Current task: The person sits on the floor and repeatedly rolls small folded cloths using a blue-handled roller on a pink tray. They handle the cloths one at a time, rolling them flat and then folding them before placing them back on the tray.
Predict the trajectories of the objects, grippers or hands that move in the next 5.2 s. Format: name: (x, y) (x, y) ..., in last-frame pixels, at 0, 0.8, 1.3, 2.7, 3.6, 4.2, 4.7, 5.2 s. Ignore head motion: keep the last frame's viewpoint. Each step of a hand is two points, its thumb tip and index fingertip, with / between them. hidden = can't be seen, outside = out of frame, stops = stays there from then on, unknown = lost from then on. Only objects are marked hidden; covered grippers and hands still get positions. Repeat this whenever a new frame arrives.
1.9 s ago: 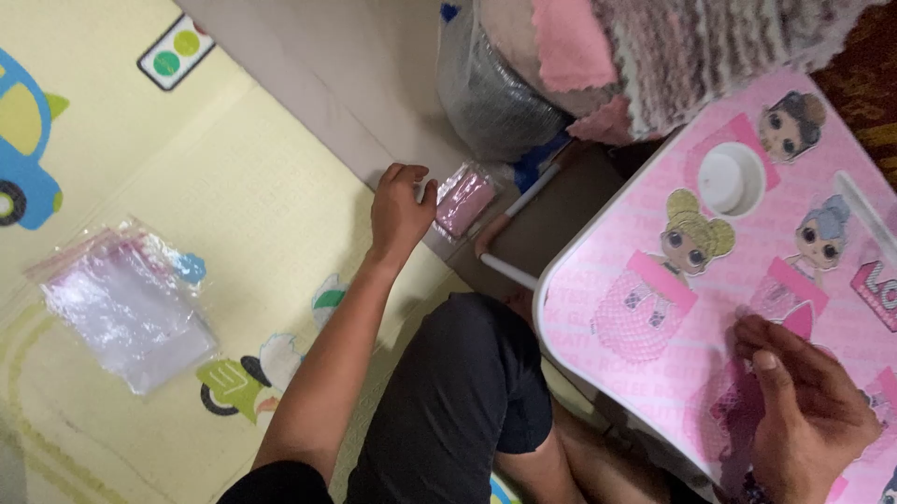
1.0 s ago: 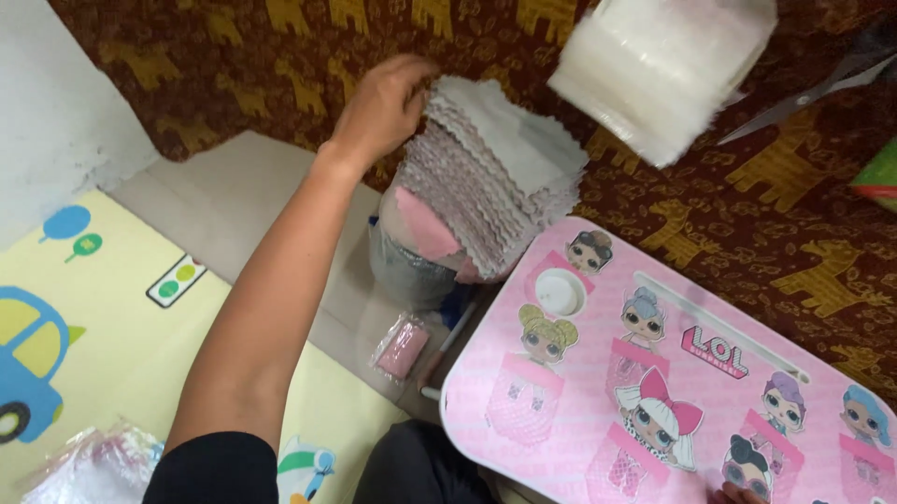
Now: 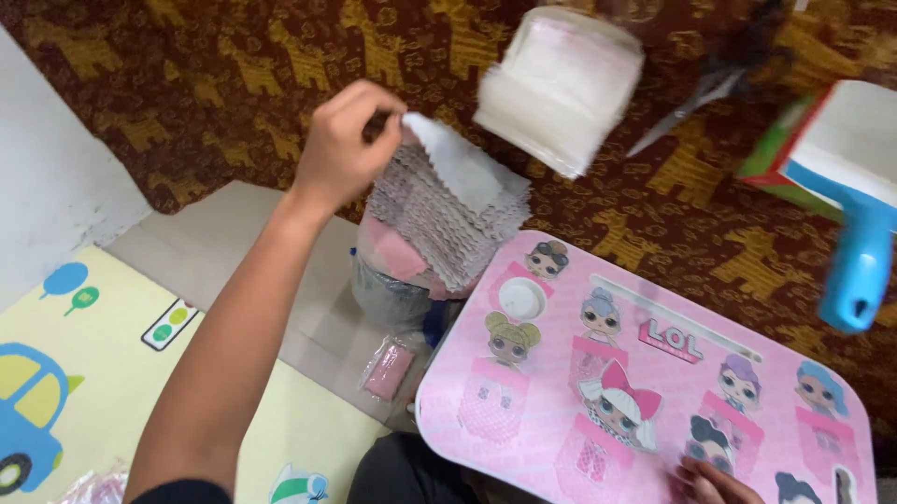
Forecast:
grey and pink cloth with zigzag edges: (460, 162) outside (783, 493) outside stops
blue-handled lint roller: (862, 217) (862, 217) (862, 217) (862, 217) (892, 207) (826, 494) outside (676, 416)
left hand: (396, 116)/(404, 116) outside/(583, 490) (641, 380)/(652, 373) outside/(648, 491) outside/(645, 491) outside/(648, 501) outside outside
right hand: (692, 478)/(681, 464) outside/(592, 503) (795, 471)/(788, 453) (764, 501)/(759, 478) outside/(884, 232) outside outside (693, 460)/(689, 428)

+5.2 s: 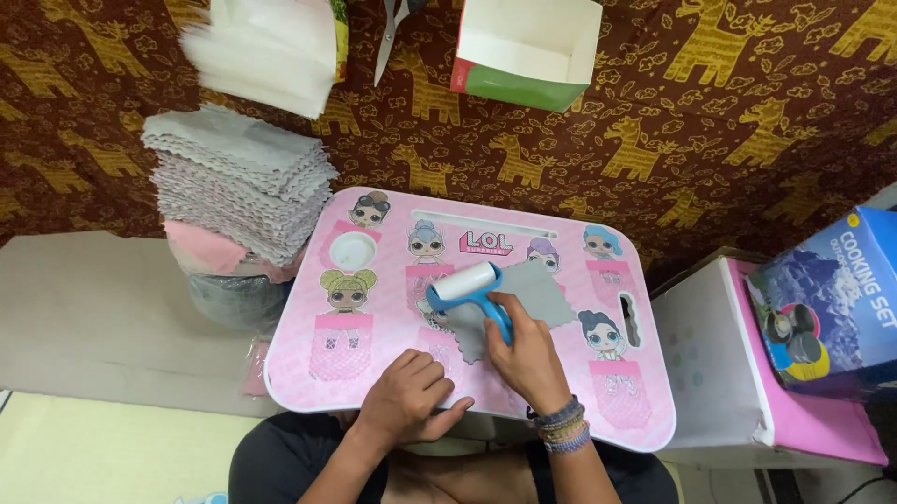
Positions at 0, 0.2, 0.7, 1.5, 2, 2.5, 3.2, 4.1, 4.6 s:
blue-handled lint roller: (475, 295) (478, 300) (514, 372) (496, 284) (532, 350) (534, 305) (542, 322) (538, 263) (574, 323)
left hand: (473, 398)/(436, 397) (473, 396)/(436, 399) (471, 399)/(449, 385) (479, 408)/(467, 363) stops
right hand: (488, 321)/(486, 300) (492, 329)/(489, 307) (537, 412)/(532, 383) (509, 308)/(509, 289) (550, 386)/(550, 357) (551, 333)/(550, 309) (559, 354)/(559, 330) (558, 284)/(557, 266) (594, 355)/(592, 331)

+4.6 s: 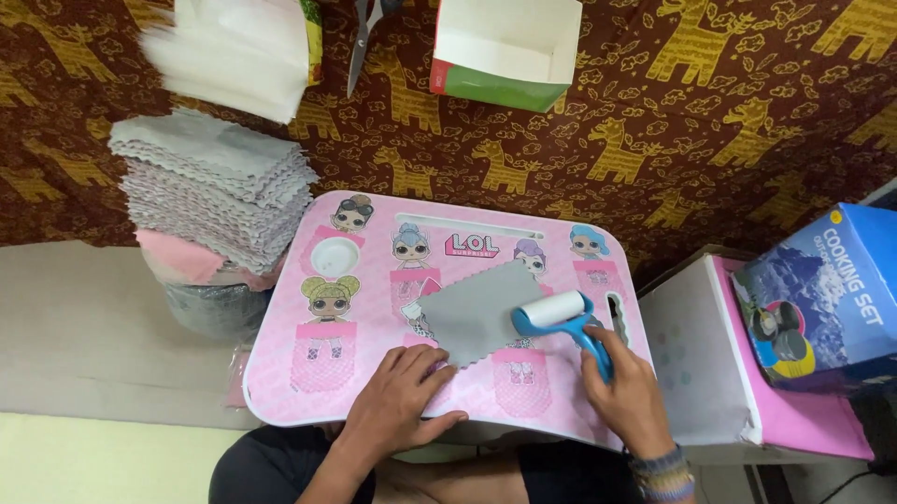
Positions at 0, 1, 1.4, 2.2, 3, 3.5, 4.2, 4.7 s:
blue-handled lint roller: (565, 323) (505, 272) (547, 339) (470, 285) (470, 355) (435, 301) (497, 365) (455, 291)
left hand: (468, 414)/(452, 370) (468, 415)/(450, 373) (467, 415)/(451, 372) (444, 372)/(425, 362) (408, 351)/(404, 335) (401, 353)/(399, 333) (411, 357)/(409, 342) (411, 357)/(408, 345)
right hand: (585, 356)/(583, 332) (524, 296)/(522, 276) (568, 373)/(565, 346) (485, 309)/(487, 290) (487, 388)/(489, 356) (448, 327)/(448, 305) (518, 405)/(518, 373) (469, 317)/(470, 297)

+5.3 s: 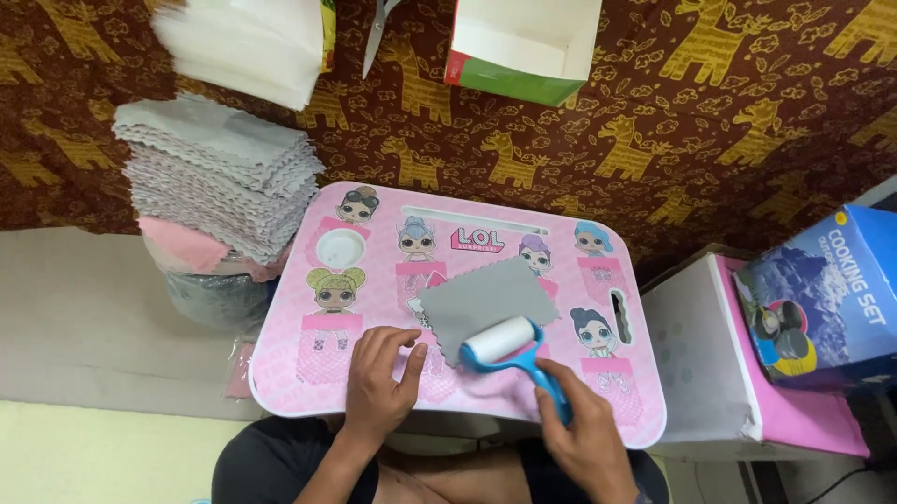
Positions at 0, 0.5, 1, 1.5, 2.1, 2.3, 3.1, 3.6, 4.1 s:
blue-handled lint roller: (514, 357) (490, 284) (520, 338) (527, 316) (516, 297) (537, 332) (531, 258) (570, 328) (636, 261)
right hand: (538, 392)/(536, 364) (504, 308)/(503, 289) (536, 371)/(536, 343) (544, 343)/(542, 322) (532, 325)/(531, 304) (555, 363)/(554, 337) (550, 277)/(548, 259) (590, 361)/(588, 336) (669, 283)/(650, 292)

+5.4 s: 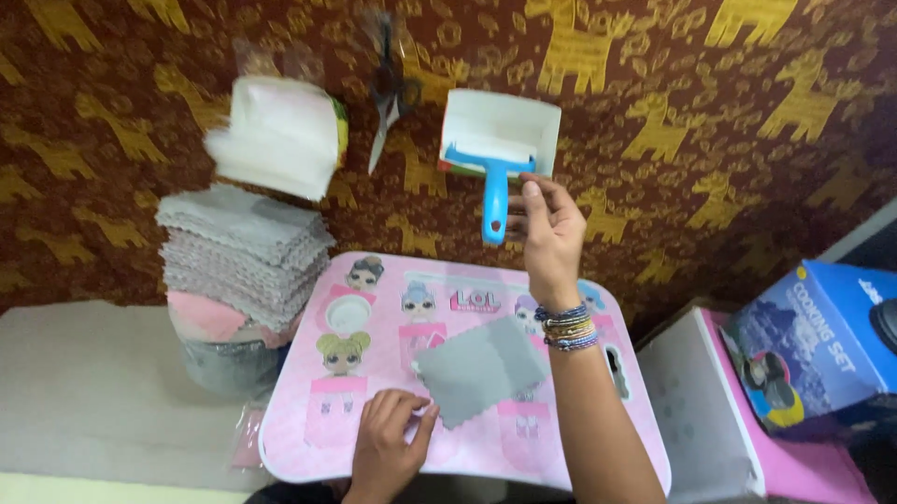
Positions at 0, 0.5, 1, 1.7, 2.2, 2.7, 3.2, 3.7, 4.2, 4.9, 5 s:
grey and pink cloth with zigzag edges: (481, 370) (486, 370) (492, 402) (488, 408) (475, 393) (473, 389) (474, 387) (475, 386) (474, 385) (469, 361) (470, 360)
left hand: (436, 411)/(427, 410) (437, 412)/(429, 408) (483, 487)/(473, 441) (460, 432)/(461, 432) (444, 401)/(436, 377) (441, 402)/(442, 390) (441, 401)/(441, 388) (439, 401)/(438, 386) (437, 399)/(435, 378) (459, 415)/(450, 407) (461, 416)/(450, 407)
right hand: (531, 186)/(520, 176) (540, 367)/(531, 347) (543, 443)/(534, 425) (533, 457)/(527, 442) (501, 387)/(502, 381) (501, 385)/(505, 376) (502, 382)/(506, 383) (501, 382)/(507, 378) (500, 384)/(497, 363) (476, 349)/(463, 330) (485, 353)/(476, 341)

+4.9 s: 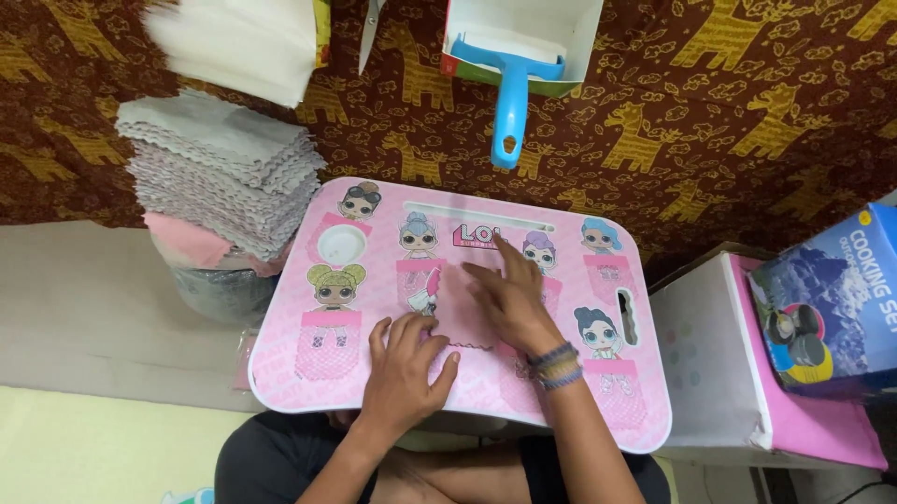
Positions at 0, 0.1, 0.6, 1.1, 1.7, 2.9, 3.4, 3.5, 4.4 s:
grey and pink cloth with zigzag edges: (464, 307) (464, 305) (456, 338) stops
blue-handled lint roller: (513, 73) (513, 73) (513, 73) (513, 73) (542, 73) (484, 300) (474, 294) (478, 302) (470, 302)
left hand: (455, 356)/(446, 348) (456, 357)/(446, 347) (452, 353)/(444, 347) (447, 353)/(436, 352) (450, 358)/(433, 366) (464, 385)/(451, 382) (463, 385)/(448, 387) (462, 381)/(445, 387) (444, 362)/(434, 377)
right hand: (477, 288)/(464, 267) (487, 293)/(478, 279) (481, 311)/(483, 280) (550, 126)/(489, 137) (528, 162)/(514, 117) (511, 334)/(499, 334) (501, 328)/(487, 326) (507, 339)/(492, 334) (502, 333)/(492, 338)

